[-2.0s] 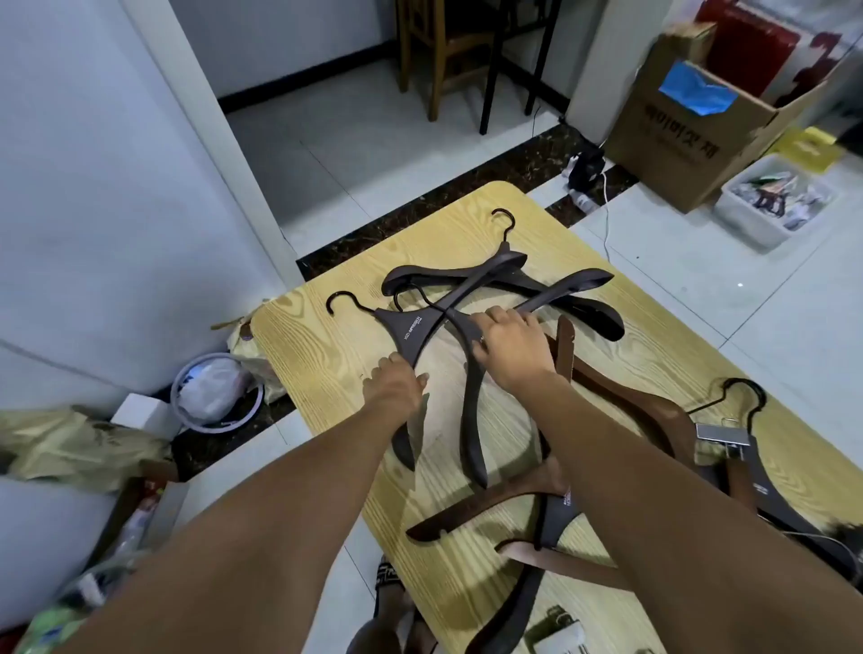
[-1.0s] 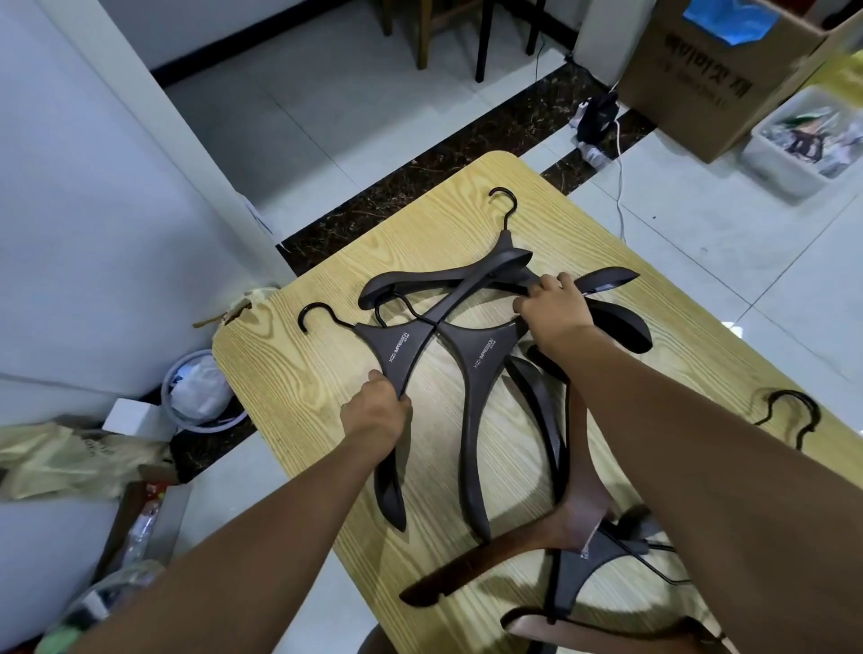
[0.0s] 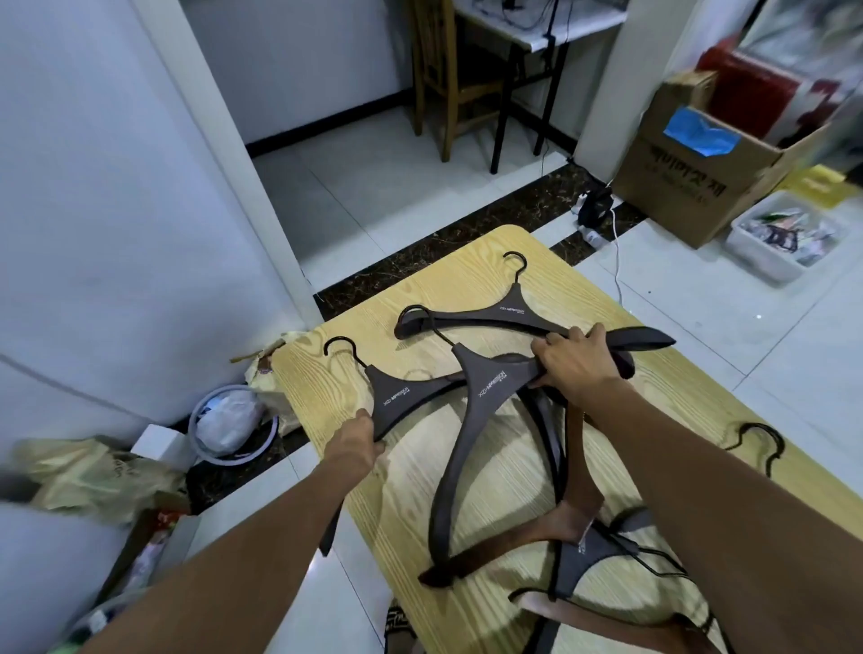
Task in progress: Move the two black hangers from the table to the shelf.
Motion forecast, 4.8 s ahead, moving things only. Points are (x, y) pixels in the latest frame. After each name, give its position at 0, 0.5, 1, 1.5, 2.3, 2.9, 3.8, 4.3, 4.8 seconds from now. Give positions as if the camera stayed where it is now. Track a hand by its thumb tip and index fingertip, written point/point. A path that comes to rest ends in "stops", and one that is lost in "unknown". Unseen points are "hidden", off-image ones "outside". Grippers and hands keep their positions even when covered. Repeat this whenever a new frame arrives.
black plastic hanger: (395, 396) (314, 392) (56, 338) outside hidden hidden hidden hidden hidden
black plastic hanger: (489, 382) (408, 366) (204, 354) outside hidden hidden hidden hidden hidden
left hand: (380, 439)/(364, 428) (286, 440)/(280, 423) outside outside unknown
right hand: (526, 376)/(543, 344) (457, 368)/(483, 341) (247, 380)/(313, 327) outside unknown

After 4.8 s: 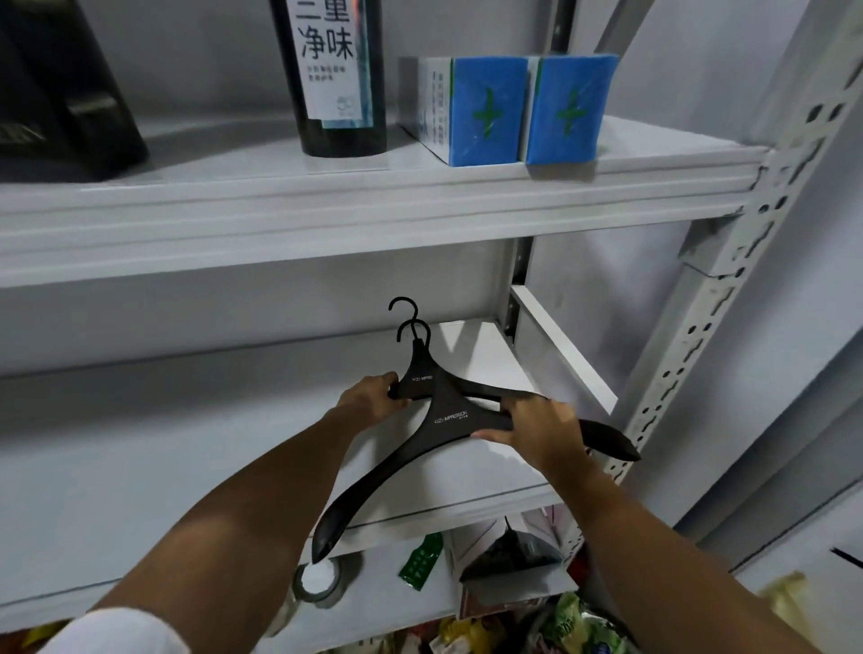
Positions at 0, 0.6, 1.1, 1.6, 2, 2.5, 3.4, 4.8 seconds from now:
black plastic hanger: (450, 415) (451, 403) (433, 393) (433, 399) (431, 392) (442, 407) (442, 407) hidden
left hand: (406, 400)/(393, 395) (408, 388)/(394, 382) (400, 387)/(385, 373) (414, 416)/(393, 378) (411, 412)/(391, 373) (411, 385)/(393, 353) (521, 420)/(532, 376) unknown
right hand: (470, 431)/(510, 412) (468, 417)/(505, 408) (449, 404)/(492, 399) (448, 406)/(472, 378) (444, 402)/(467, 370) (454, 376)/(478, 342) (567, 434)/(582, 386) unknown

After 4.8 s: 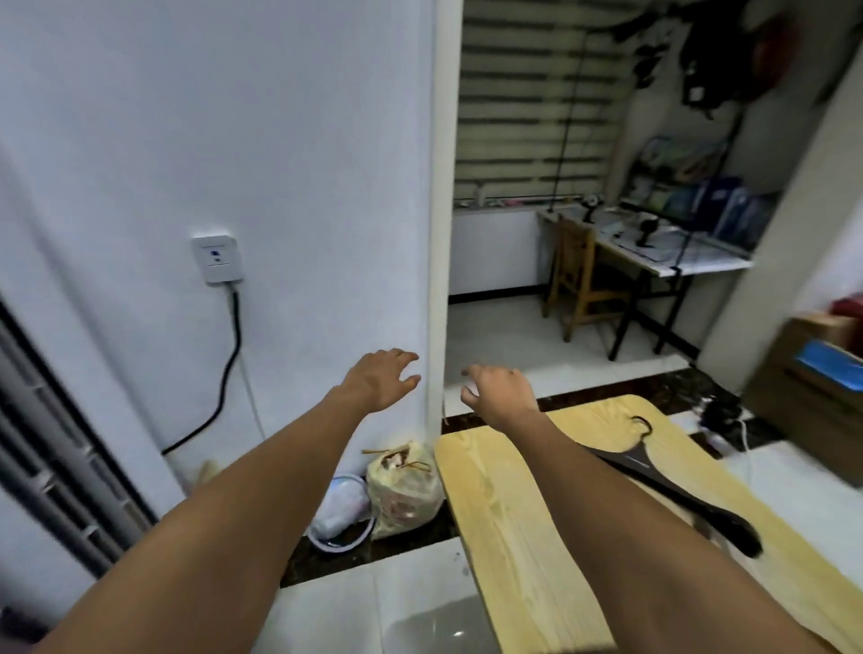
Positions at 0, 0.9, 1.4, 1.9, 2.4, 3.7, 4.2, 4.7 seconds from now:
black plastic hanger: (636, 460) (636, 460) (636, 460) (635, 461) (634, 452) (653, 451) (649, 430) (637, 393)
brown wooden hanger: hidden outside outside outside outside outside outside (659, 562)
left hand: (417, 373)/(414, 353) (610, 426)/(609, 411) (609, 445)/(608, 434) (608, 464)/(596, 455) (609, 448)/(592, 443) (621, 453)/(599, 444) (616, 431)/(595, 424) (605, 396)/(584, 391)
right hand: (465, 383)/(464, 369) (656, 445)/(661, 436) (648, 461)/(657, 457) (652, 470)/(660, 471) (671, 478)/(677, 476) (683, 625)/(725, 636) (685, 621)/(717, 622) (636, 542)/(667, 526)

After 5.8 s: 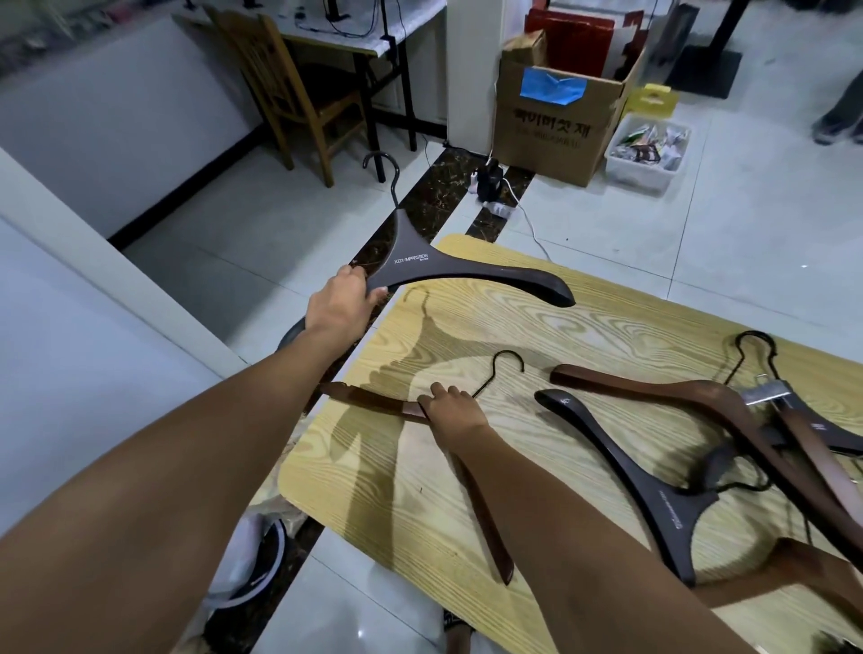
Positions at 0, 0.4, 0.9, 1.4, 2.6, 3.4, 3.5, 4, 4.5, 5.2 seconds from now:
black plastic hanger: (411, 258) (470, 263) (615, 320) (663, 360) (712, 371) (685, 364) (680, 371) (653, 435) (621, 489) (177, 388)
black plastic hanger: (673, 508) (673, 508) (673, 508) (694, 528) (688, 527) (677, 547) (674, 551) (653, 609) (622, 627) (385, 541)
brown wooden hanger: (440, 415) (457, 435) stops
left hand: (382, 283)/(358, 286) (436, 286)/(410, 287) (574, 343)/(538, 338) (621, 381)/(582, 371) (663, 384)/(623, 371) (637, 378)/(599, 361) (632, 385)/(594, 367) (607, 463)/(561, 444) (564, 540)/(505, 517) (91, 498)/(36, 489)
right hand: (445, 417)/(429, 396) (497, 422)/(483, 398) (650, 511)/(632, 486) (693, 575)/(694, 562) (691, 582)/(717, 583) (675, 630)/(693, 614) (677, 630)/(692, 621) outside outside (468, 595)/(490, 561)

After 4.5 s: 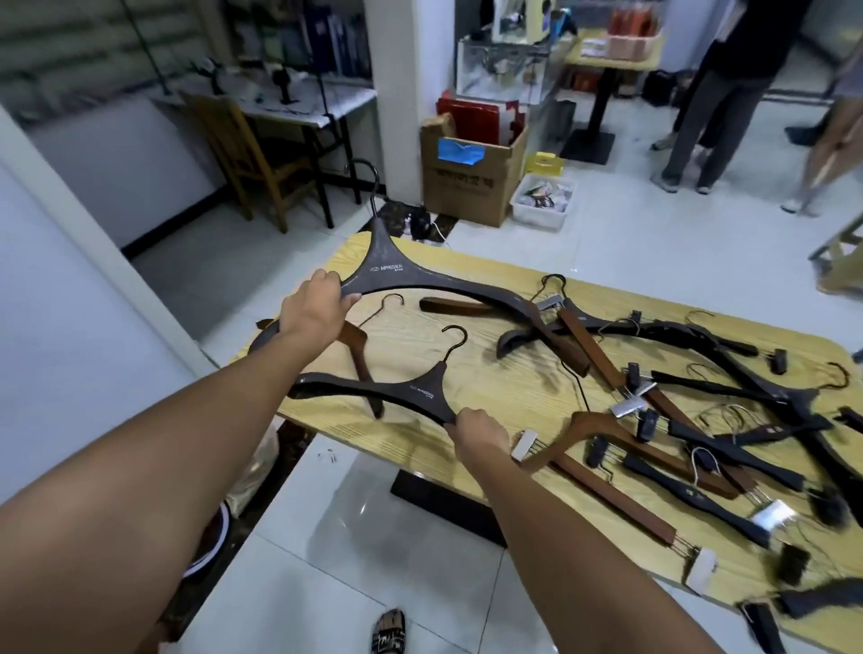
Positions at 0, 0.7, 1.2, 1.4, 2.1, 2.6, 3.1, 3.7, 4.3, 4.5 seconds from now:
black plastic hanger: (386, 267) (182, 182) outside outside outside hidden hidden hidden hidden hidden
black plastic hanger: (426, 392) (274, 327) (149, 347) (113, 369) outside outside outside hidden hidden hidden
left hand: (357, 288)/(333, 290) (138, 212)/(111, 220) outside outside unknown
right hand: (457, 422)/(464, 425) (318, 339)/(337, 336) (209, 343)/(228, 335) (179, 355)/(196, 344) outside/(26, 573) outside outside outside outside unknown

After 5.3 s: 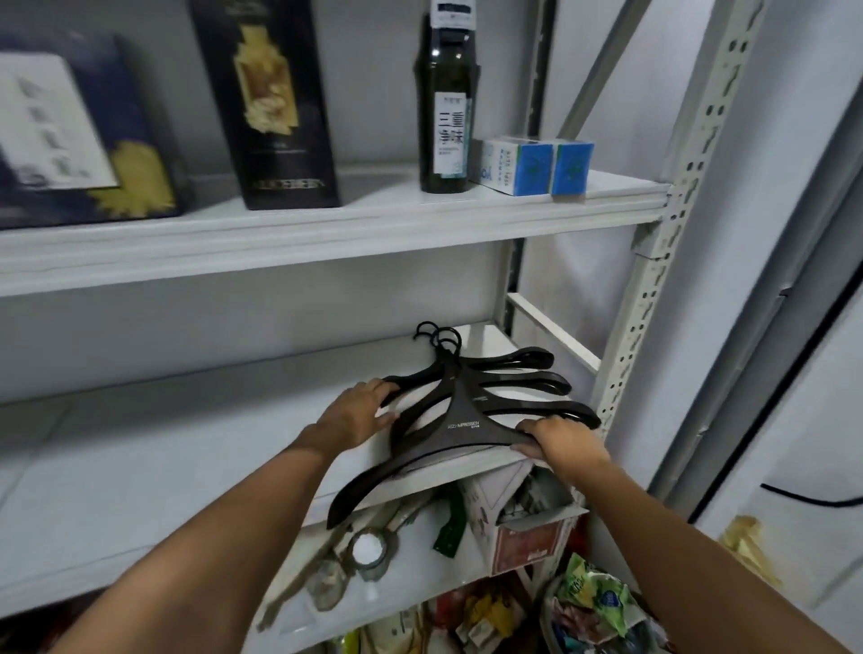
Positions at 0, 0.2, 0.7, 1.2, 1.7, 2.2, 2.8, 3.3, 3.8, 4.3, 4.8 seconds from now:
black plastic hanger: (462, 423) (416, 434) (309, 439) (235, 403) (253, 393) (254, 389) (248, 390) (248, 390) hidden hidden hidden
left hand: (398, 410)/(396, 383) (349, 414)/(348, 381) (260, 410)/(260, 374) (184, 391)/(187, 366) (184, 382)/(189, 361) (174, 393)/(180, 373) (240, 376)/(247, 352) (472, 382)/(484, 351) outside outside unknown
right hand: (509, 439)/(523, 431) (466, 446)/(478, 431) (367, 448)/(386, 438) (290, 415)/(308, 408) (301, 394)/(316, 389) (306, 393)/(319, 389) (332, 394)/(336, 369) (537, 421)/(547, 388) outside unknown

